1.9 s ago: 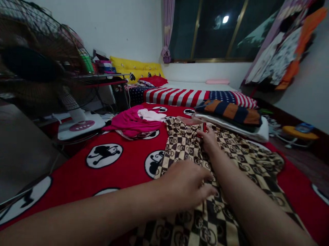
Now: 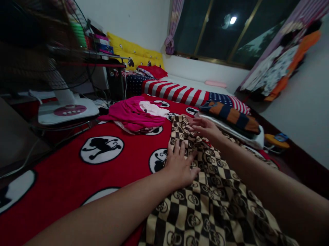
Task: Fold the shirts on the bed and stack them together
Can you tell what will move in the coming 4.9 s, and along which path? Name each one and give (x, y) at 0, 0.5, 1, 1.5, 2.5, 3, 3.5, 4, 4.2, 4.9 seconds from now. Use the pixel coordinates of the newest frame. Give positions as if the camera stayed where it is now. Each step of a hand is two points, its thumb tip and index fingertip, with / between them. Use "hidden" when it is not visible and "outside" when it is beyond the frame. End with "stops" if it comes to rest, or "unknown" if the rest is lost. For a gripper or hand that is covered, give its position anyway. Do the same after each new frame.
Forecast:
checkered and red shirt: (208, 181) (214, 206) (224, 222) (211, 176) (204, 217) (217, 226) (202, 214) (196, 194) (198, 189) (202, 191)
left hand: (201, 168)/(196, 151) (202, 165)/(194, 146) (258, 224)/(255, 202) (266, 213)/(264, 199) (222, 170)/(225, 149) (212, 170)/(228, 158) (197, 166)/(212, 170) (214, 179)/(213, 157) (215, 181)/(210, 161) (217, 181)/(209, 160)
right hand: (191, 127)/(192, 121) (276, 222)/(266, 210) (304, 231)/(296, 224) (259, 160)/(263, 159) (243, 193)/(240, 183) outside outside (224, 158)/(222, 158) (223, 134)/(221, 135) (200, 127)/(198, 125)

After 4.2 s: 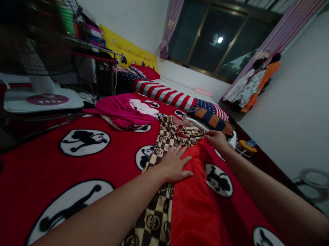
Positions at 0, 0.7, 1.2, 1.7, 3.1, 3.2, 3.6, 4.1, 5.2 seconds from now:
checkered and red shirt: (180, 183) (182, 184) (181, 185) (173, 186) (198, 176) (190, 154) (182, 154) (181, 159) (179, 161)
left hand: (194, 174)/(192, 158) (196, 174)/(191, 157) (194, 175)/(191, 157) (179, 140)/(183, 138) (183, 147)/(179, 150) (174, 123)/(173, 129) (170, 137)/(167, 127) (168, 150)/(174, 143) (177, 141)/(176, 131)
right hand: (205, 135)/(203, 136) (186, 128)/(184, 127) (173, 131)/(174, 131) (209, 184)/(203, 181) (223, 155)/(217, 155) (209, 138)/(204, 140) (198, 144)/(200, 139) (200, 147)/(198, 143) unknown

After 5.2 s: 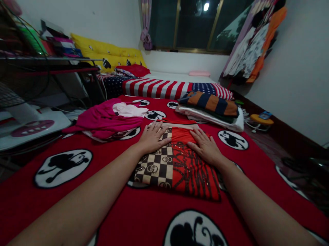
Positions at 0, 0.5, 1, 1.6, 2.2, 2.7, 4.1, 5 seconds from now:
checkered and red shirt: (177, 161) (177, 159) (177, 159) (177, 159) (177, 152) (177, 156) (177, 159) (175, 155)

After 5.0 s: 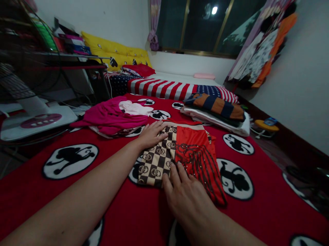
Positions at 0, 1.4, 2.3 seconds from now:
checkered and red shirt: (179, 156) (178, 148) (178, 150)
right hand: (171, 191)/(162, 173) (177, 176)/(172, 172) (181, 177)/(169, 171)

